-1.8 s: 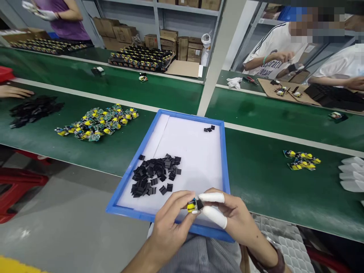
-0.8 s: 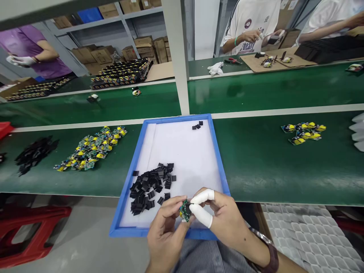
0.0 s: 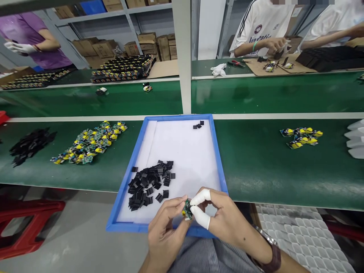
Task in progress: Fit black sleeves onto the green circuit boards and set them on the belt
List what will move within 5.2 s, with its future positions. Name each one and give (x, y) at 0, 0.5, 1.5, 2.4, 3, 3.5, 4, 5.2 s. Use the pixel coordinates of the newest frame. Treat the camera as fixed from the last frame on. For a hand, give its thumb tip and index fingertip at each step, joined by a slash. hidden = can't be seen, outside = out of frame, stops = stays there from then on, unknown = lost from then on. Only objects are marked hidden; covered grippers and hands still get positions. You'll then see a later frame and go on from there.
green circuit board with yellow part: (187, 209) (189, 211) (188, 209) (190, 208) (186, 210) (207, 190) hidden (296, 134)
small black sleeve: (191, 207) hidden hidden (193, 201) (188, 205) (200, 187) hidden hidden
left hand: (189, 217)/(189, 209) (194, 217)/(190, 208) (191, 214)/(191, 202) (188, 212)/(188, 197) (189, 211)/(189, 200) unknown
right hand: (196, 210)/(191, 213) (202, 215)/(190, 220) (196, 205)/(189, 204) (199, 214)/(192, 199) (198, 222)/(192, 208) (211, 191)/(209, 188) (266, 156)/(267, 158) (174, 164)/(173, 167)

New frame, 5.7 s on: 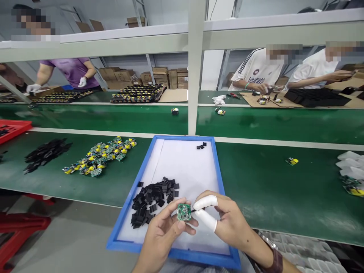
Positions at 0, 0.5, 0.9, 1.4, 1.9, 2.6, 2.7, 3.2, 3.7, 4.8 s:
green circuit board with yellow part: (184, 212) (192, 213) (194, 218) (193, 218) (193, 217) (193, 219) (193, 218) (195, 219) (195, 218) (197, 221)
left hand: (182, 220)/(186, 200) (192, 224)/(191, 207) (195, 230)/(195, 212) (194, 228)/(193, 210) (195, 229)/(192, 210) (195, 228)/(194, 209) (195, 227)/(193, 208) (199, 228)/(198, 210) (198, 227)/(199, 210) (198, 230)/(200, 213)
right hand: (199, 212)/(194, 211) (201, 216)/(195, 212) (203, 220)/(199, 221) (202, 221)/(195, 220) (202, 221)/(191, 219) (208, 223)/(198, 226) (209, 223)/(198, 228) (205, 220)/(197, 220) (206, 221)/(197, 222) (202, 218)/(198, 219)

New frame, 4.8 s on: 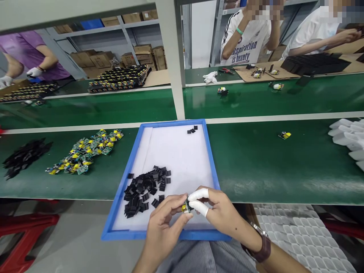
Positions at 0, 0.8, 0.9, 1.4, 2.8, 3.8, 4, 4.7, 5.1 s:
green circuit board with yellow part: (186, 206) (196, 211) (196, 211) (191, 208) (268, 141) stops
green circuit board with yellow part: hidden hidden hidden hidden hidden (160, 196) (172, 198) (182, 205) (180, 205)
small black sleeve: hidden hidden hidden hidden hidden (171, 192) (182, 199) (187, 205) (186, 203)
left hand: (188, 214)/(189, 199) (187, 220)/(191, 205) (187, 219)/(192, 203) (181, 217)/(183, 203) (106, 162)/(102, 156) (153, 198)/(159, 186) (173, 207)/(171, 189) (183, 213)/(179, 196) (182, 214)/(179, 193)
right hand: (191, 203)/(187, 204) (190, 211)/(190, 210) (190, 212)/(189, 210) (192, 220)/(184, 211) (227, 152)/(223, 145) (176, 190)/(171, 190) (186, 198)/(181, 198) (189, 205)/(186, 203) (190, 207)/(184, 205)

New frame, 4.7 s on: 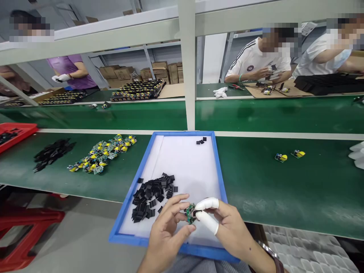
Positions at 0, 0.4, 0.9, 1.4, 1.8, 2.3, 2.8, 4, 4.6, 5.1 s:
green circuit board with yellow part: (191, 214) (189, 213) (190, 215) (191, 216) (192, 219) (191, 215) (191, 220) stops
left hand: (190, 223)/(188, 204) (190, 223)/(188, 201) (193, 224)/(192, 203) (194, 225)/(192, 207) (196, 228)/(194, 209) (195, 227)/(194, 206) (192, 228)/(194, 211) (193, 231)/(193, 215) stops
right hand: (198, 214)/(195, 212) (198, 217)/(193, 214) (198, 218)/(190, 211) (199, 219)/(192, 219) (200, 221)/(197, 225) (201, 219)/(197, 219) (199, 221)/(192, 222) (201, 222)/(196, 229) (202, 221)/(193, 219) (205, 225)/(197, 231)

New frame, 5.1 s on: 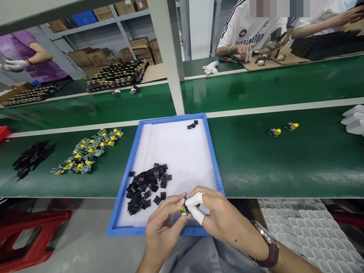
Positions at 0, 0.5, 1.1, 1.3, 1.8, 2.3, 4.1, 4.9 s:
green circuit board with yellow part: (184, 208) (186, 207) (184, 205) (183, 205) (184, 206) (184, 208) hidden (282, 132)
left hand: (187, 216)/(186, 204) (188, 216)/(187, 204) (187, 214)/(185, 202) (187, 215)/(185, 203) (188, 214)/(186, 202) (184, 212)/(187, 199) (105, 160)/(100, 155) (113, 184)/(120, 172)
right hand: (199, 210)/(190, 217) (194, 205)/(189, 207) (191, 203)/(186, 202) (192, 206)/(190, 211) (192, 205)/(188, 212) (194, 212)/(190, 210) (214, 149)/(207, 139) (176, 169)/(173, 169)

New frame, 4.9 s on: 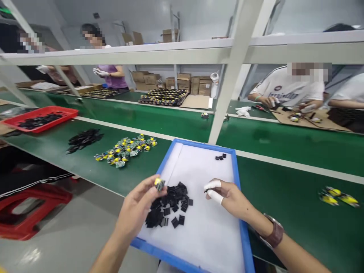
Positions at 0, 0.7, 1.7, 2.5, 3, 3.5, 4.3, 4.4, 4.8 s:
green circuit board with yellow part: (159, 184) (188, 215) (197, 217) (207, 227) (206, 226) (209, 231) (209, 234) (210, 235) (212, 236)
small black sleeve: (206, 191) (216, 205) (212, 204) (213, 225) (212, 226) (213, 228) hidden hidden hidden
left hand: (155, 185)/(159, 176) (186, 219)/(187, 202) (193, 222)/(193, 202) (205, 239)/(205, 218) (206, 238)/(206, 220) (210, 242)/(211, 223) (211, 246)/(214, 226) stops
right hand: (208, 192)/(203, 192) (242, 222)/(222, 216) (215, 210)/(209, 202) (217, 232)/(211, 220) (217, 235)/(210, 227) (217, 235)/(210, 230) (217, 236)/(210, 233) stops

